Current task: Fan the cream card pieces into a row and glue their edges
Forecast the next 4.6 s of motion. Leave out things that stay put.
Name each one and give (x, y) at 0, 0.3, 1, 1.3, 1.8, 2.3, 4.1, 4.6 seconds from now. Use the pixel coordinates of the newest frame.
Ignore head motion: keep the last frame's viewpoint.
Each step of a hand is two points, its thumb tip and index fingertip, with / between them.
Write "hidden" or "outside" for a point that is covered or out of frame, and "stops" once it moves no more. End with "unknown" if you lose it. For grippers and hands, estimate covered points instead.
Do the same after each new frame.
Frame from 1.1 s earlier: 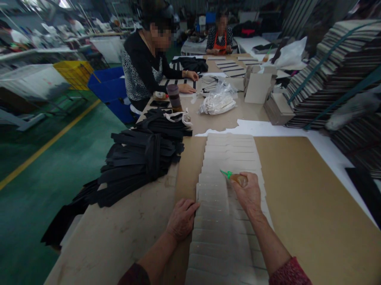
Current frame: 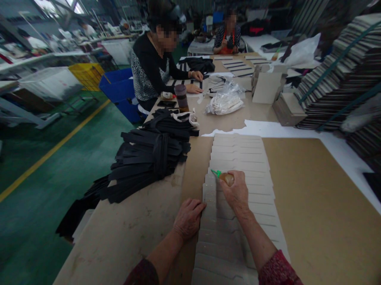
small glue bottle with green nozzle: (224, 177) (230, 178) (227, 169) (229, 169) (238, 170) (251, 170) (278, 165) (274, 163)
right hand: (223, 180)/(228, 174) (228, 181)/(234, 175) (224, 171)/(230, 166) (226, 171)/(231, 166) (236, 171)/(241, 167) (248, 171)/(254, 167) (274, 165)/(283, 163) (269, 164)/(277, 162)

